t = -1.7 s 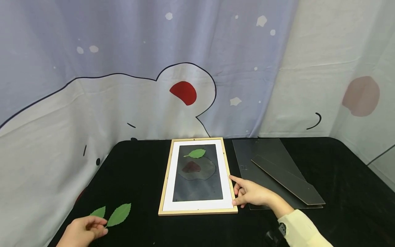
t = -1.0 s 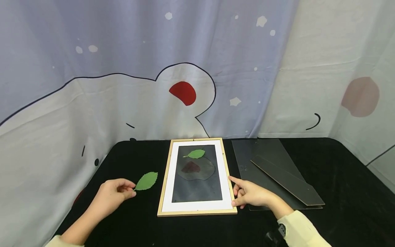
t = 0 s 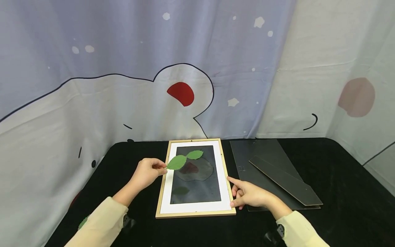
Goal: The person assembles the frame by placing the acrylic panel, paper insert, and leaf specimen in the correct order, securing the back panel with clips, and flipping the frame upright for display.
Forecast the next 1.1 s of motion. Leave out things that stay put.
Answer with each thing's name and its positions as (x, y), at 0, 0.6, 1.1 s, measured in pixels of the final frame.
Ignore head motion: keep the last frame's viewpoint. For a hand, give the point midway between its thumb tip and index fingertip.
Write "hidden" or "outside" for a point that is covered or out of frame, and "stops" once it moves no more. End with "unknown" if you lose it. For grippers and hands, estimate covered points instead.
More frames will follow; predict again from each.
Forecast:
green leaf: (177, 163) (190, 159) (193, 159)
left hand: (165, 169) (179, 163) (182, 163)

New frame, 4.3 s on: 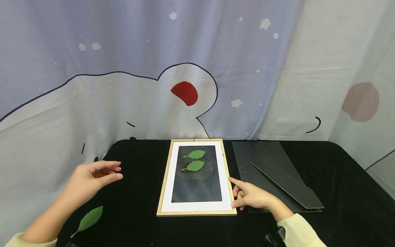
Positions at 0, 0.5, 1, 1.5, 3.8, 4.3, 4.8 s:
left hand: (121, 169) (95, 192) (82, 206) (86, 216) unknown

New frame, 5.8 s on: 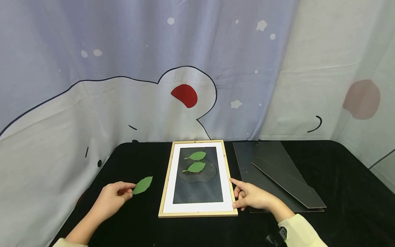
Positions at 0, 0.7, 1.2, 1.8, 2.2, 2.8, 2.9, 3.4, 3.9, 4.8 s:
green leaf: (143, 185) (174, 179) (186, 178) (194, 180) (197, 182) stops
left hand: (133, 189) (163, 180) (175, 178) (183, 179) (185, 181) (186, 182) (186, 182) (177, 174) (165, 182) (161, 194)

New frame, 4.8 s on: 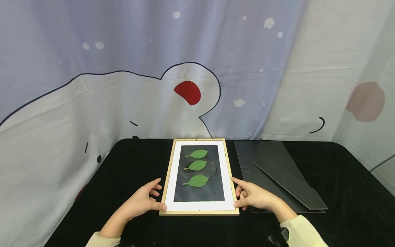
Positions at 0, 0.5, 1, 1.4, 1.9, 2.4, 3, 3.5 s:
right hand: (230, 189) (232, 188) (258, 169) (283, 167) (298, 177) (297, 181) (295, 183) (296, 185)

